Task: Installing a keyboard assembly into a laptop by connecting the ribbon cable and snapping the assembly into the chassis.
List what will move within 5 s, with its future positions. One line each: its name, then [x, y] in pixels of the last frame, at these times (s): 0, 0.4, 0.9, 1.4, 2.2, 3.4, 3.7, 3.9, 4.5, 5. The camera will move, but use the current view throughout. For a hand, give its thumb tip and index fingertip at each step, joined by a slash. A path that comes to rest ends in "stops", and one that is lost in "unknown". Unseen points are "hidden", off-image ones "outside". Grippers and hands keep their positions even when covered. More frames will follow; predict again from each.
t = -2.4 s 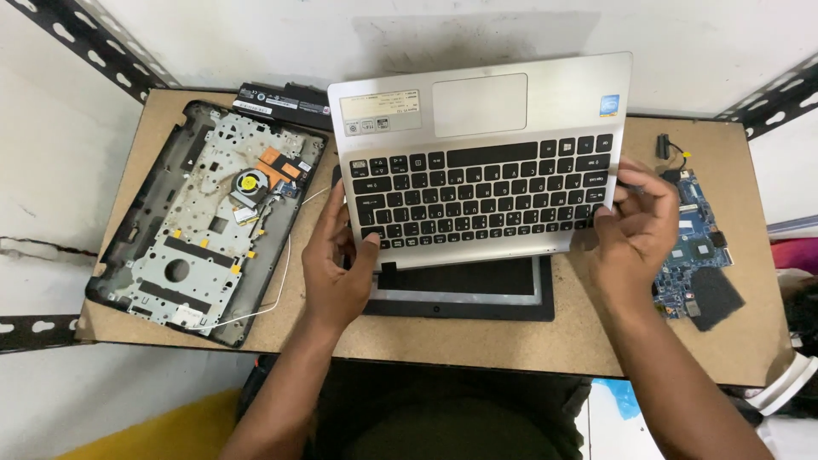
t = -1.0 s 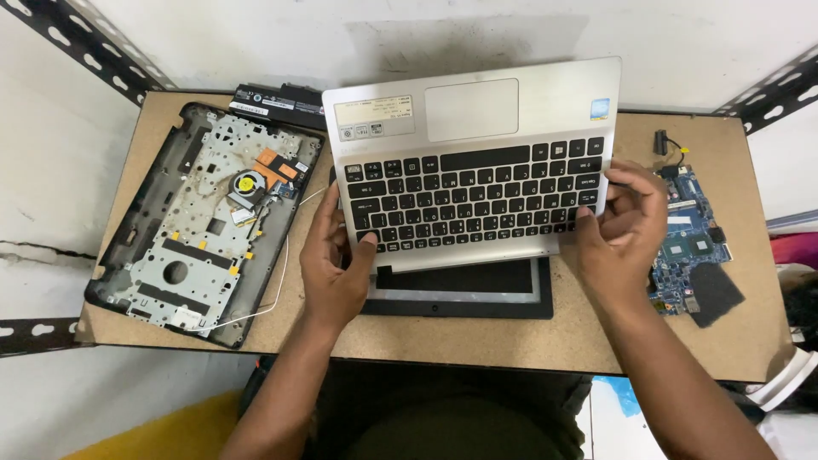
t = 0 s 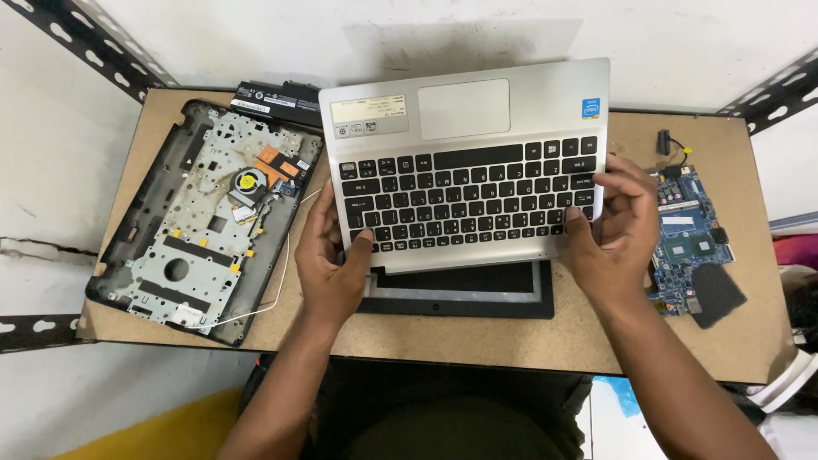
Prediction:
right hand: [574, 207]/[602, 181] [575, 205]/[598, 181] [569, 206]/[599, 176] [568, 207]/[605, 172] [579, 213]/[605, 177] [577, 217]/[603, 179] [575, 215]/[602, 179] [566, 211]/[602, 177] [554, 213]/[589, 178] [543, 214]/[590, 179]

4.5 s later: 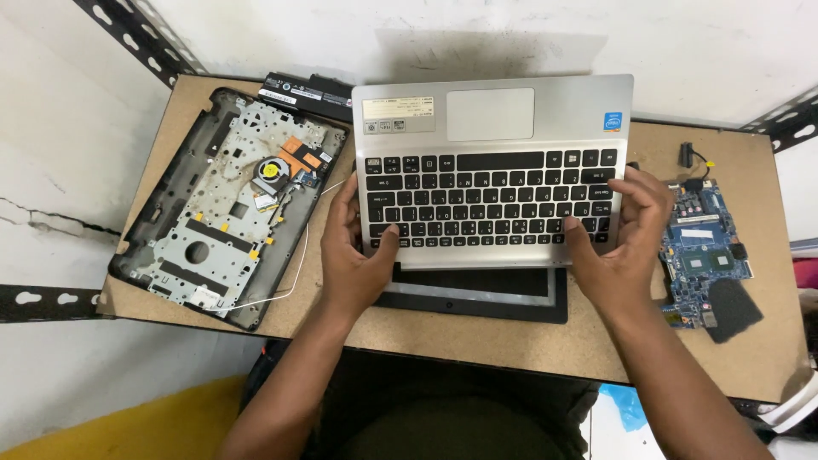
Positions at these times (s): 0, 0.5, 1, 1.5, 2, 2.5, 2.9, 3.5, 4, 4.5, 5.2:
left hand: [395, 227]/[355, 175] [397, 225]/[358, 173] [404, 229]/[342, 171] [417, 234]/[344, 173] [423, 233]/[341, 169] [425, 233]/[342, 172] [431, 235]/[340, 173] [433, 231]/[329, 170] [436, 234]/[318, 178] [441, 231]/[325, 177] [437, 228]/[319, 181]
right hand: [577, 217]/[615, 184] [565, 218]/[615, 185] [547, 225]/[604, 191] [527, 229]/[591, 188] [522, 230]/[591, 190] [517, 234]/[589, 189] [515, 230]/[596, 184] [503, 239]/[592, 189] [488, 216]/[581, 178] [486, 224]/[580, 190] [493, 231]/[573, 206]

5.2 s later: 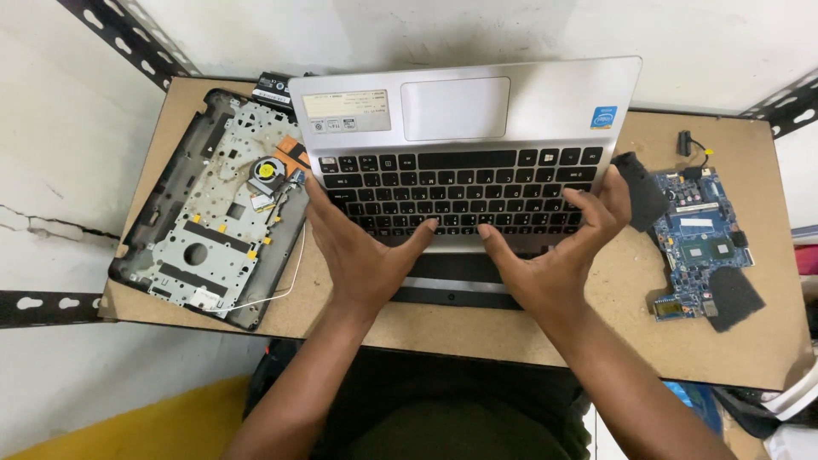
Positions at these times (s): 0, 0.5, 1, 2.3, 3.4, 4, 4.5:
left hand: [431, 224]/[311, 180] [428, 220]/[308, 178] [422, 236]/[338, 175] [364, 218]/[328, 172] [355, 214]/[326, 173] stops
right hand: [486, 225]/[565, 198] [485, 229]/[561, 200] [491, 215]/[592, 178] [589, 205]/[627, 178] [603, 204]/[628, 187] [586, 212]/[634, 168] [589, 217]/[620, 165]

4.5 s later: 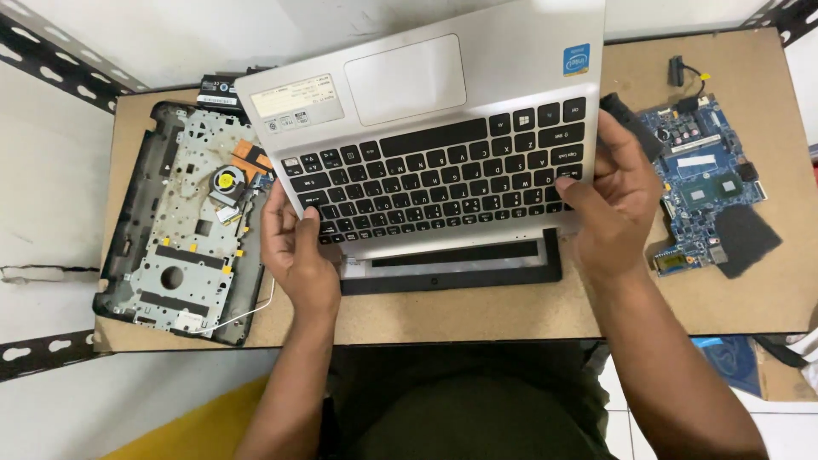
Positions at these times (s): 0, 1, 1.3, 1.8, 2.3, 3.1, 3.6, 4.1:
left hand: [308, 212]/[279, 181] [312, 214]/[283, 176] [305, 214]/[284, 178] [307, 212]/[295, 197] [320, 209]/[315, 191] [312, 210]/[314, 200] [315, 209]/[314, 206] [314, 211]/[311, 196]
right hand: [562, 179]/[591, 114] [568, 170]/[594, 111] [567, 171]/[594, 114] [571, 155]/[596, 119] [571, 155]/[598, 117] [562, 153]/[566, 147] [567, 154]/[572, 160] [573, 158]/[576, 162]

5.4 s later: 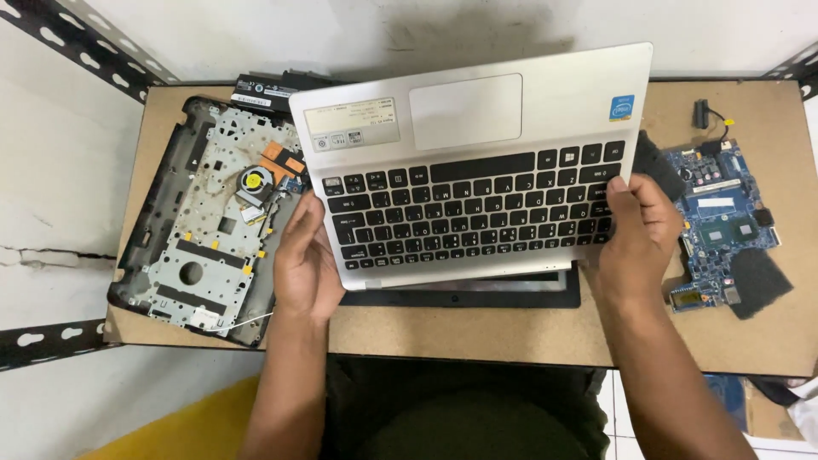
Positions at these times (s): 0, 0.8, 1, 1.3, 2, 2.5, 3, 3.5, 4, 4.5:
left hand: [317, 205]/[325, 188] [319, 203]/[334, 181] [320, 196]/[337, 176] [320, 200]/[329, 190] [327, 118]/[325, 130] [329, 118]/[344, 115] [327, 123]/[343, 117] [337, 125]/[343, 115] [332, 124]/[333, 113] [333, 123]/[341, 132]
right hand: [616, 181]/[605, 200] [589, 187]/[586, 186] [584, 187]/[580, 184] [582, 184]/[578, 183] [578, 160]/[575, 135] [590, 168]/[590, 133] [593, 170]/[592, 134] [596, 171]/[591, 135] [593, 174]/[595, 138] [591, 174]/[588, 143]

